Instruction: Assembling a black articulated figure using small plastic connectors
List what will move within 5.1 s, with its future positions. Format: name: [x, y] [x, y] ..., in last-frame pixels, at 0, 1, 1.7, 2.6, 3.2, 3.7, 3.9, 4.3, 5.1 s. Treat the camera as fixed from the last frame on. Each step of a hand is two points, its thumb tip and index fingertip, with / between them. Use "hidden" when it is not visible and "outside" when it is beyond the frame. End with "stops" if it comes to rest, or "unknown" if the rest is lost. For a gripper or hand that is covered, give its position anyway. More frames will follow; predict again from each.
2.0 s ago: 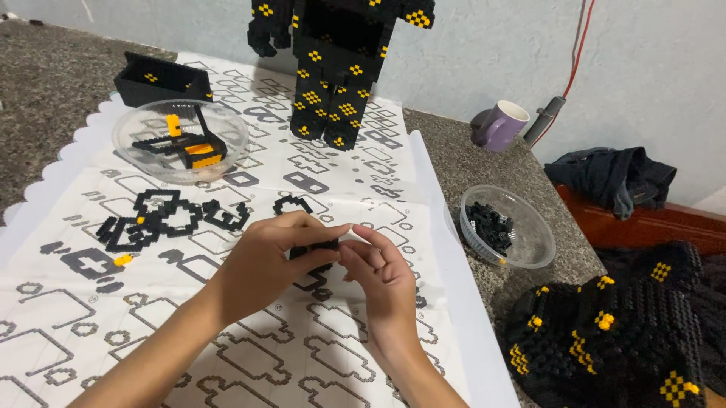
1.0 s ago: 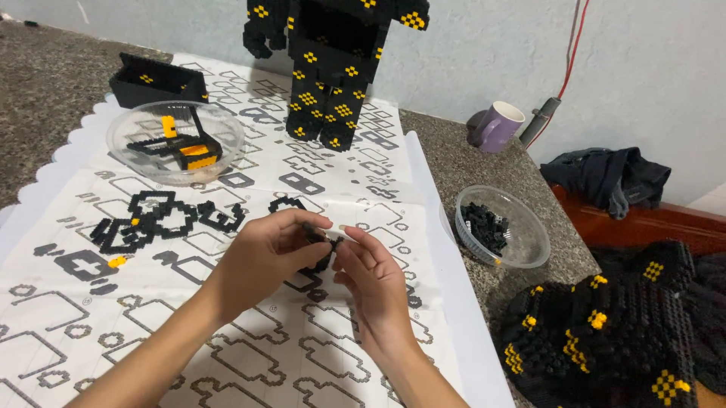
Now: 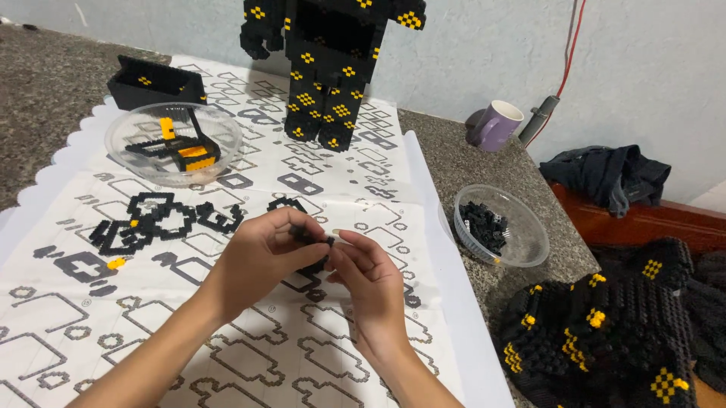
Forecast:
hollow black brick assembly with yellow studs: [312, 266] [312, 266] [302, 257] [307, 250] [304, 247] [302, 247] [305, 252] stops
small white plastic hammer: hidden hidden hidden hidden hidden hidden hidden [289, 229] [321, 242]
short black brick strip: [312, 237] [298, 230] [303, 236] hidden hidden hidden hidden hidden hidden
left hand: [323, 252]/[320, 240] [312, 242]/[313, 219] [302, 238]/[314, 235] [314, 251]/[317, 250] [316, 253]/[312, 248] [315, 262]/[319, 247] [319, 266]/[325, 238] [285, 237]/[272, 232] [285, 240]/[307, 240]
right hand: [336, 254]/[339, 237] [330, 255]/[336, 237] [325, 265]/[334, 248] [327, 264]/[331, 245] [320, 270]/[322, 241] [329, 247]/[324, 238] [327, 250]/[329, 239] [327, 250]/[330, 239] [314, 272]/[316, 248]

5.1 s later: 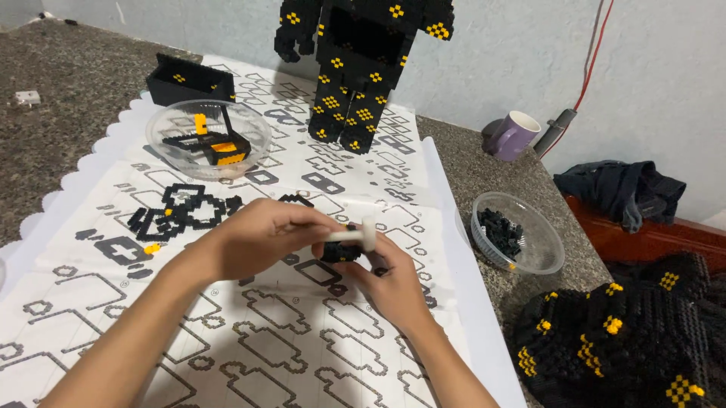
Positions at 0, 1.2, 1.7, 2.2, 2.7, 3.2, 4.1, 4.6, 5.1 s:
hollow black brick assembly with yellow studs: [341, 247] [344, 244] [347, 241] [346, 241] [344, 240] [344, 242] [343, 242] [374, 232] [387, 231]
small white plastic hammer: [354, 236] [338, 222] [325, 228] [339, 217] [353, 246] [342, 236] [345, 231] [313, 205] hidden
left hand: [321, 232]/[340, 234] [314, 217]/[321, 219] [304, 229]/[309, 225] [315, 219]/[325, 218] [334, 244]/[340, 238] [321, 226]/[324, 234] [321, 226]/[331, 226] [305, 205]/[304, 204] [364, 245]/[372, 223]
right hand: [342, 266]/[345, 242] [343, 264]/[351, 240] [345, 263]/[352, 239] [344, 262]/[353, 234] [340, 264]/[357, 221] [342, 262]/[359, 223] [341, 264]/[358, 225] [357, 257]/[389, 211] [375, 251]/[402, 208]

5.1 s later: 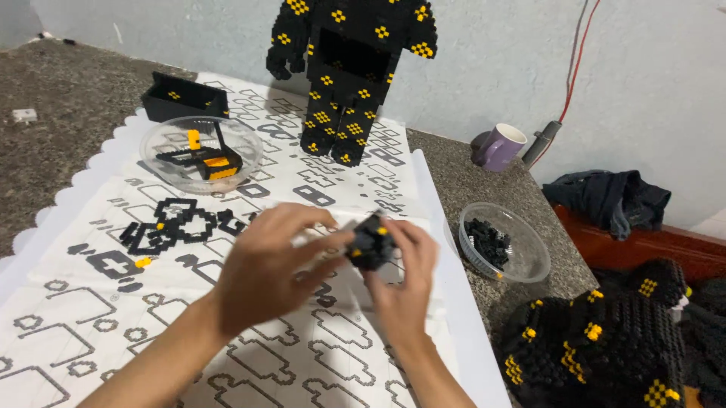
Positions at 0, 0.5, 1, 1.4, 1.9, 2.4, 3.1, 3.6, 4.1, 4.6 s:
hollow black brick assembly with yellow studs: [370, 243] [336, 259] [331, 262] [329, 258] [322, 268] [309, 276] [309, 279] [317, 280] [323, 285] [323, 285]
small angled black brick piece: [129, 233] [129, 233] [129, 233] [129, 233] [129, 233] [129, 233] [129, 233] [143, 231] [235, 239] [349, 249]
left hand: [347, 256]/[354, 235] [337, 277]/[335, 268] [333, 278]/[324, 277] [334, 270]/[328, 271] [305, 227]/[304, 237] [216, 214]/[221, 216] [90, 215]/[145, 205] [118, 226]/[146, 223] [304, 250]/[317, 219] [350, 259]/[348, 242]
right hand: [361, 262]/[386, 220] [335, 286]/[333, 245] [332, 292]/[325, 251] [320, 286]/[326, 249] [328, 295]/[327, 247] [304, 305]/[311, 256] [305, 304]/[314, 257] [311, 303]/[322, 251] [353, 254]/[338, 245] [365, 247]/[358, 245]

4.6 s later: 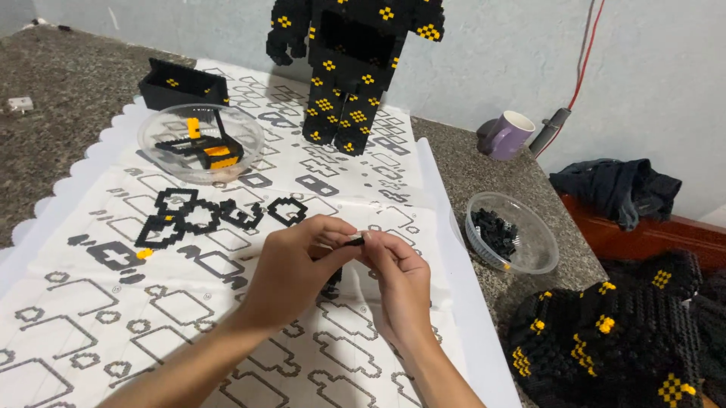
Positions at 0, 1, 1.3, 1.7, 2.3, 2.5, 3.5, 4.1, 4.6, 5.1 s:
left hand: [355, 251]/[353, 234] [354, 254]/[365, 227] [342, 238]/[343, 230] [347, 239]/[345, 239] [350, 244]/[353, 243] [351, 246]/[353, 246] [347, 258]/[362, 252] [346, 261]/[360, 249] [290, 216]/[295, 214] [303, 244]/[307, 258]
right hand: [371, 239]/[364, 237] [375, 241]/[366, 238] [372, 245]/[356, 231] [352, 256]/[337, 266] [354, 260]/[341, 266] [357, 263]/[340, 265] [358, 259]/[355, 226] [359, 252]/[367, 215] [367, 245]/[360, 221] [323, 305]/[319, 251]

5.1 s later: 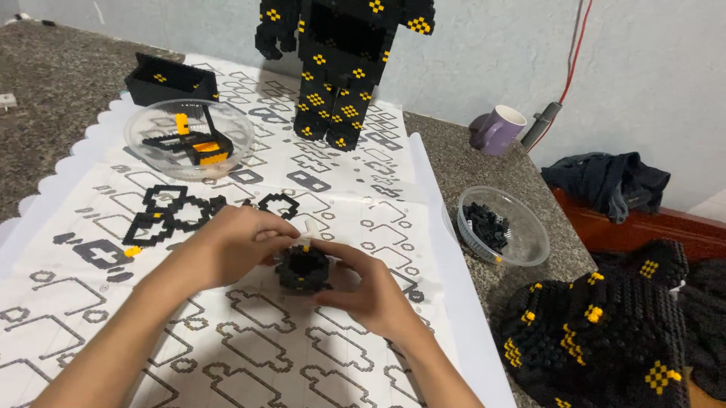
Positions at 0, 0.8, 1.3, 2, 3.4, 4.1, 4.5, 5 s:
hollow black brick assembly with yellow studs: [303, 270] [355, 223] [351, 220] [311, 252] [329, 251] [331, 259] [332, 263] [325, 260]
left hand: [292, 238]/[297, 252] [320, 218]/[335, 208] [315, 210]/[323, 206] [325, 233]/[327, 227] [335, 235]/[332, 230] [330, 242]/[338, 240] [330, 244]/[340, 241] [329, 241]/[345, 233]
right hand: [313, 298]/[308, 245] [346, 251]/[366, 201] [348, 253]/[373, 198] [319, 276]/[327, 232] [343, 257]/[341, 205] [343, 257]/[325, 230] stops

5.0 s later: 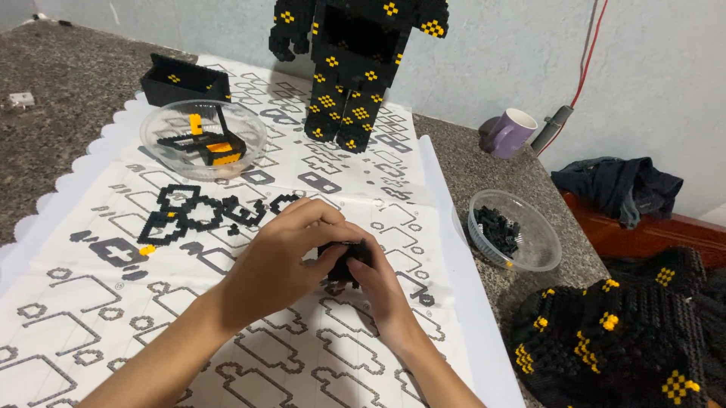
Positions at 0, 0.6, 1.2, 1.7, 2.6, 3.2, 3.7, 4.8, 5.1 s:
small white plastic hammer: hidden hidden hidden hidden hidden hidden hidden [353, 210] [359, 237]
left hand: [343, 243]/[360, 235] [345, 244]/[359, 239] [341, 244]/[355, 239] [334, 244]/[345, 249] [334, 242]/[349, 241] [331, 246]/[345, 249] [328, 248]/[335, 257] [336, 221]/[346, 208] [345, 240]/[359, 233]
right hand: [352, 259]/[336, 229] [355, 259]/[339, 229] [354, 260]/[341, 225] [349, 261]/[338, 228] [350, 259]/[340, 232] [351, 259]/[339, 230] [348, 264]/[331, 237] [337, 283]/[342, 235] [340, 284]/[337, 252]

